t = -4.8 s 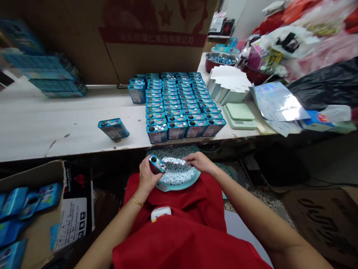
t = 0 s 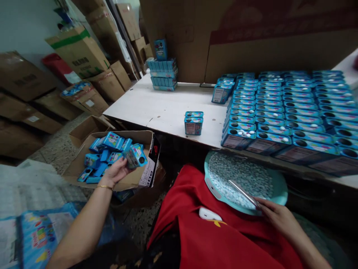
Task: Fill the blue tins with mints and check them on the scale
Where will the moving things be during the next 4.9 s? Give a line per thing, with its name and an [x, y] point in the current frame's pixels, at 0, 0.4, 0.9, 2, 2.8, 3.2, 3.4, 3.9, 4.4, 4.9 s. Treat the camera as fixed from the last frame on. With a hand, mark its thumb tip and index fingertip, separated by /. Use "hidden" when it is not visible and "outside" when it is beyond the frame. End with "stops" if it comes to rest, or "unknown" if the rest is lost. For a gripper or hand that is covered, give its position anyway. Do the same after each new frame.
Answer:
narrow metal scoop: [248, 191] [260, 181] [245, 177] [247, 173] [237, 177] [237, 174] [246, 171] [248, 169] [232, 178] [242, 176]
blue mint tin: [135, 156] [195, 200] [202, 196] [224, 171] [214, 161] [212, 160] [218, 165] [225, 168] [214, 161] [215, 160]
left hand: [129, 160]/[132, 157] [186, 198]/[195, 187] [200, 207]/[208, 190] [225, 176]/[230, 167] [216, 168]/[212, 157] [214, 166]/[211, 156] [221, 169]/[220, 160] [224, 173]/[227, 163] [216, 167]/[213, 157] [216, 166]/[214, 156]

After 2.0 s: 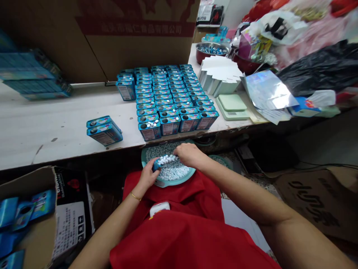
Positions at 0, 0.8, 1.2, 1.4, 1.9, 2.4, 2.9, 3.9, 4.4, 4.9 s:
narrow metal scoop: [168, 158] [171, 161] [169, 160] [169, 156] [165, 157] [169, 164] [171, 160] [173, 154] [168, 169] [167, 160]
blue mint tin: [157, 165] [145, 162] [143, 162] [150, 163] [157, 163] [146, 163] [146, 161] [148, 164] [146, 163] [152, 164]
left hand: [159, 169]/[160, 158] [147, 168]/[143, 159] [146, 167]/[141, 158] [152, 166]/[150, 157] [157, 168]/[156, 157] [147, 167]/[143, 159] [148, 166]/[144, 157] [148, 169]/[145, 160] [147, 168]/[142, 160] [152, 168]/[151, 158]
right hand: [180, 155]/[175, 156] [175, 165]/[172, 164] [180, 163]/[174, 160] [183, 157]/[175, 156] [174, 153]/[172, 156] [175, 167]/[170, 167] [183, 163]/[175, 161] [183, 157]/[180, 157] [176, 169]/[171, 168] [179, 158]/[171, 158]

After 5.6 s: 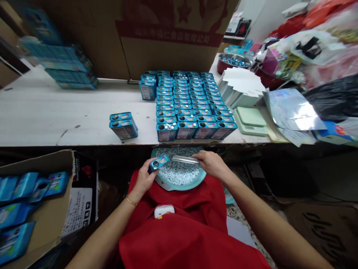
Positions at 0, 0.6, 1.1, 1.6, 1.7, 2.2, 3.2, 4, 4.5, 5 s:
narrow metal scoop: [185, 159] [176, 167] [175, 168] [179, 170] [180, 166] [180, 171] [179, 174] [181, 166] [180, 163] [174, 164]
blue mint tin: [121, 117] [121, 117] [136, 100] [148, 90] stops
blue mint tin: [124, 129] [124, 129] [136, 105] [147, 94] stops
blue mint tin: [158, 164] [125, 136] [136, 116] [147, 102] stops
blue mint tin: [40, 189] [40, 189] [40, 189] [40, 189] [40, 189] [40, 189] [44, 187] [128, 197] [143, 181] [150, 167]
left hand: [158, 169]/[157, 159] [127, 141]/[106, 124] [129, 120]/[134, 100] [146, 107]/[139, 84] [140, 106]/[129, 87] [40, 201]/[26, 199] [46, 192]/[40, 180] [118, 202]/[120, 187] [141, 181]/[141, 174] [150, 169]/[147, 161]
right hand: [198, 160]/[190, 159] [180, 171]/[178, 171] [178, 171]/[178, 173] [179, 175]/[180, 177] [179, 170]/[178, 172] [185, 175]/[185, 175] [184, 178]/[184, 177] [192, 169]/[188, 169] [186, 170]/[183, 168] [181, 168]/[177, 167]

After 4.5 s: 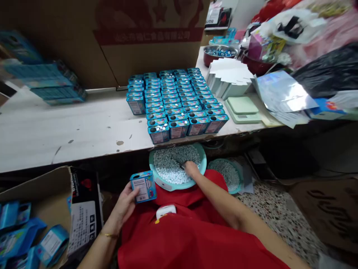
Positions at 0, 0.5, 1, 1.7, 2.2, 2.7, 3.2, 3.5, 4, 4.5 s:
narrow metal scoop: [179, 162] [173, 164] [176, 158] [183, 156] [180, 158] [176, 160] [175, 160] [181, 158] [176, 168] [173, 158]
blue mint tin: [143, 187] [149, 172] [159, 164] [161, 164] [156, 163] [157, 163] [163, 165] [160, 163] [154, 162] [158, 164]
left hand: [140, 188]/[140, 180] [147, 174]/[144, 167] [162, 168]/[159, 158] [160, 167]/[157, 160] [154, 168]/[150, 160] [158, 167]/[156, 159] [165, 168]/[164, 160] [157, 168]/[154, 160] [154, 167]/[148, 159] [160, 166]/[159, 158]
right hand: [186, 168]/[183, 167] [181, 167]/[176, 167] [190, 158]/[183, 160] [194, 155]/[189, 159] unknown

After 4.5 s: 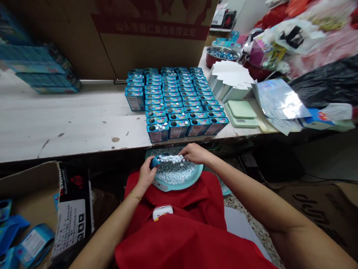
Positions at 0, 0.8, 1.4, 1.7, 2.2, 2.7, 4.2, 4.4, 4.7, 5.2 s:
narrow metal scoop: [171, 158] [175, 160] [177, 161] [169, 162] [174, 160] [175, 164] [170, 172] [168, 171] [178, 160] [174, 163]
blue mint tin: [155, 163] [153, 163] [154, 163] [156, 165] [158, 164] [124, 133] [136, 108] stops
blue mint tin: [56, 200] [56, 200] [56, 200] [56, 200] [56, 200] [56, 200] [6, 212] [20, 208] [128, 193] [151, 224]
left hand: [157, 166]/[156, 157] [151, 168]/[147, 160] [152, 168]/[150, 160] [156, 169]/[158, 160] [156, 169]/[157, 160] [125, 139]/[118, 130] [26, 208]/[5, 206] [31, 214]/[8, 206] [122, 198]/[124, 185] [127, 265]/[161, 213]

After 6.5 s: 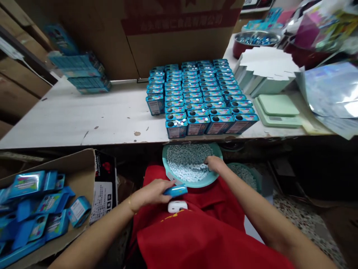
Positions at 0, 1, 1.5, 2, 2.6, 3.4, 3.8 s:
narrow metal scoop: [196, 166] [196, 154] [190, 153] [191, 158] [193, 159] [192, 151] [187, 163]
blue mint tin: hidden [177, 160] [181, 163] [169, 160] [172, 160] [179, 159] [172, 158]
right hand: [208, 166]/[203, 166] [207, 159]/[200, 158] [201, 154]/[198, 152] [197, 165]/[194, 167] [203, 164]/[198, 162] [205, 150]/[200, 149] [195, 168]/[191, 168]

